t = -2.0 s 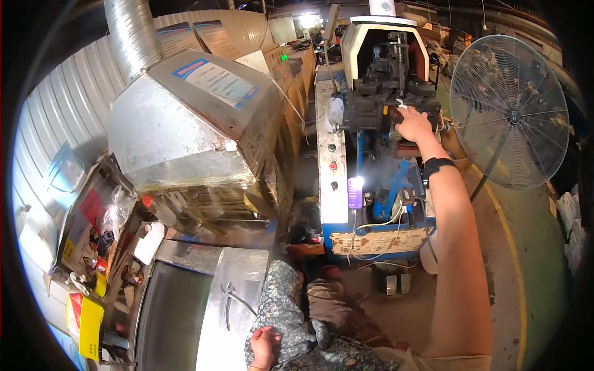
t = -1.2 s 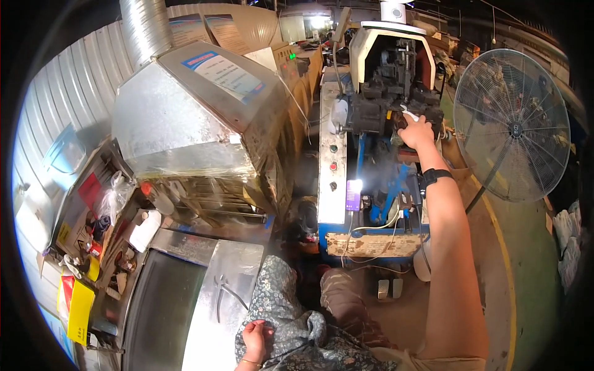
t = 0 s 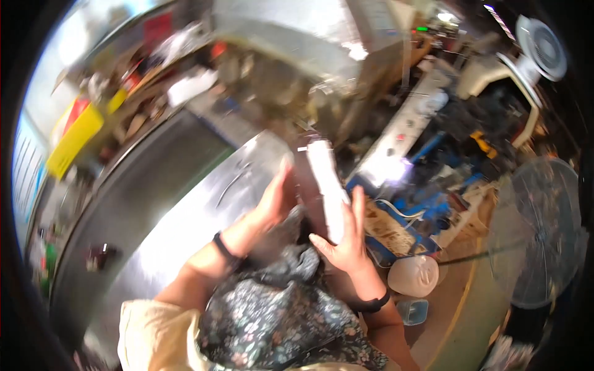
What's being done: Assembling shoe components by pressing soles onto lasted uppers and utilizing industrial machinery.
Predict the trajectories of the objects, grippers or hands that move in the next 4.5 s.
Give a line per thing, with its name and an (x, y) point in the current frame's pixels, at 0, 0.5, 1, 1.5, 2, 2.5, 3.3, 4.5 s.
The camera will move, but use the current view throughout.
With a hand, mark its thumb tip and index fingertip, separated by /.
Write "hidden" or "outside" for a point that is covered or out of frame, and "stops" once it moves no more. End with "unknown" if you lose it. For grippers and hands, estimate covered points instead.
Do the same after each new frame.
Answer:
dark brown lasted shoe with white insole: (322, 188) (282, 241) (301, 168) (298, 112) (298, 112) (298, 112) (298, 112) hidden
dark brown lasted shoe with white insole: (100, 257) (100, 257) (100, 257) (96, 254) (117, 211) (274, 241) (313, 238) (288, 240)
left hand: (277, 165)/(299, 169) (287, 215)/(293, 222) (184, 226)/(180, 220) (111, 238)/(112, 259) (126, 233)/(131, 230) (255, 198)/(268, 202) (311, 205)/(323, 211) (286, 217)/(285, 205)
right hand: (321, 230)/(347, 195) (305, 230)/(296, 200) (330, 180)/(330, 167) (300, 192)/(298, 188) (331, 210)/(329, 207) (281, 203)/(278, 192) (320, 235)/(323, 219) (294, 237)/(299, 228)

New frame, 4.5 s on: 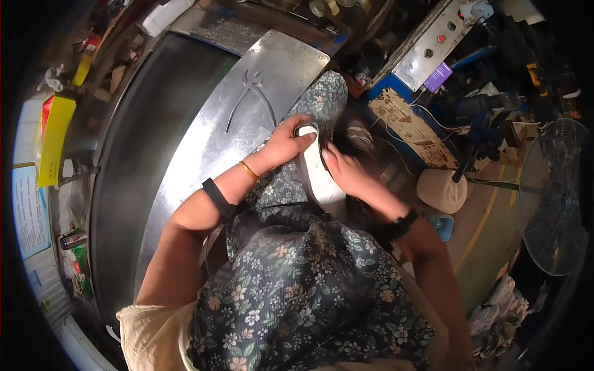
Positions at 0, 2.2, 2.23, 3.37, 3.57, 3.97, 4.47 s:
dark brown lasted shoe with white insole: (320, 172) (466, 95) (492, 94) (545, 116) (546, 97) (540, 89) (548, 107)
left hand: (313, 137)/(310, 120) (291, 159)/(292, 147) (292, 161)/(293, 150) (301, 163)/(305, 157) (295, 163)/(299, 158) (195, 183)/(195, 176) (252, 162)/(252, 149)
right hand: (324, 161)/(330, 147) (449, 136)/(466, 106) (469, 132)/(490, 108) (516, 109)/(526, 101) (519, 93)/(527, 84) (528, 87)/(532, 79) (395, 154)/(394, 141)

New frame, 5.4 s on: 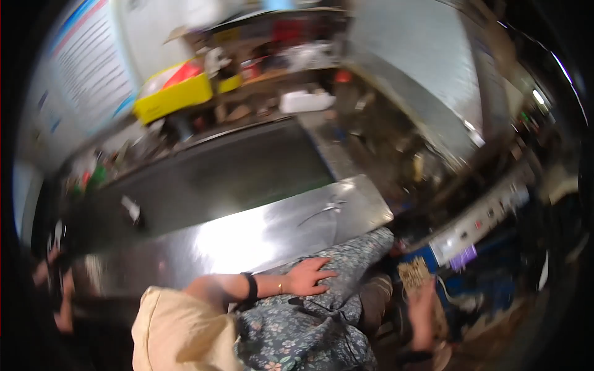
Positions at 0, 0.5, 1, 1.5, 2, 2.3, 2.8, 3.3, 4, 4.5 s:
dark brown lasted shoe with white insole: (543, 272) (546, 259) (545, 259) (538, 267) (463, 272) (337, 288) (338, 281) (375, 286) (387, 213) (390, 179)
dark brown lasted shoe with white insole: (132, 211) (132, 211) (132, 211) (132, 211) (132, 211) (132, 211) (132, 211) (132, 211) (133, 213) (248, 190)
left hand: (326, 288)/(336, 274) (321, 288)/(330, 273) (322, 287)/(330, 273) (323, 286)/(330, 272) (376, 257)/(380, 248) (359, 247)/(369, 265) (361, 248)/(367, 263) (301, 234)/(304, 231) (147, 221)/(139, 228) (240, 228)/(247, 220)
right hand: (411, 293)/(423, 279) (533, 265)/(547, 261) (535, 266)/(549, 256) (523, 273)/(539, 268) (425, 299)/(462, 294) (380, 270)/(384, 253) (366, 262)/(370, 250) (409, 285)/(391, 274) (381, 268)/(379, 257) (364, 244)/(364, 235)

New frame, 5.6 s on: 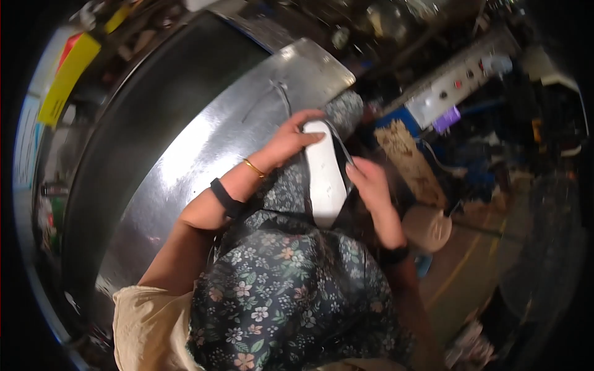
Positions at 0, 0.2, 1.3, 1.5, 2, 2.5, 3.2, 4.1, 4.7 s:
dark brown lasted shoe with white insole: (326, 173) (325, 176) (310, 166) (298, 168) (303, 165) (297, 167) (473, 139) (531, 166) (537, 150)
left hand: (322, 138)/(323, 119) (326, 147)/(324, 131) (299, 126)/(288, 136) (303, 129)/(288, 127) (289, 119)/(301, 124) (303, 107)/(304, 118) (289, 167)/(297, 167) (285, 169)/(290, 168) outside
right hand: (350, 164)/(343, 161) (341, 160)/(322, 171) (320, 154)/(325, 160) (307, 153)/(315, 160) (332, 141)/(328, 147) (315, 101)/(321, 104) (461, 174)/(473, 152) (508, 169)/(525, 164) (517, 151)/(530, 146)

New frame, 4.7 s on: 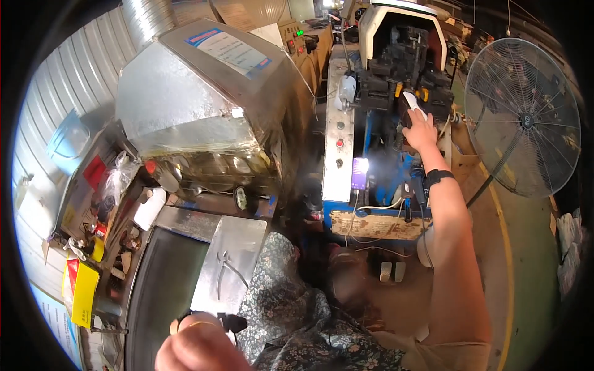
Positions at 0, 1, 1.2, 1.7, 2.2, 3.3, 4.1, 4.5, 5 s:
dark brown lasted shoe with white insole: (412, 107) (412, 96) (417, 97) (416, 93) (413, 94) (414, 123) (273, 314) (247, 194) (242, 198)
right hand: (406, 130)/(411, 109) (407, 118)/(413, 97) (410, 120)/(414, 98) (415, 112)/(417, 93) (412, 107)/(416, 93) (406, 162)/(413, 133) (284, 304)/(276, 296) (221, 217)/(223, 206) (282, 312)/(271, 308)

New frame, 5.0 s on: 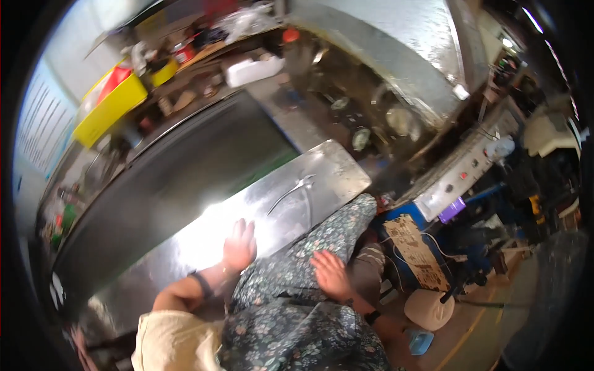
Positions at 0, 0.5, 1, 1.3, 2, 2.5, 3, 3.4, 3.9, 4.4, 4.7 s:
dark brown lasted shoe with white insole: (58, 288) (58, 288) (107, 247) (114, 239) hidden (402, 358) (411, 369) (359, 299) (355, 277) (346, 291) (335, 303)
left hand: (253, 241)/(252, 224) (246, 245)/(244, 229) (130, 255)/(118, 257) (123, 251)/(120, 256) (253, 264)/(255, 248) (372, 224)/(379, 236) (365, 234)/(370, 230) (350, 234)/(352, 217) (339, 238)/(338, 227) (319, 223)/(312, 228) (309, 248)/(304, 234)
right hand: (317, 271)/(311, 260) (323, 271)/(318, 259) (325, 271)/(320, 259) (324, 268)/(319, 255) (340, 205)/(345, 189) (380, 259)/(386, 249) (370, 257)/(373, 243) (364, 255)/(354, 263) (339, 250)/(342, 260) (329, 243)/(346, 230) (324, 248)/(342, 231)

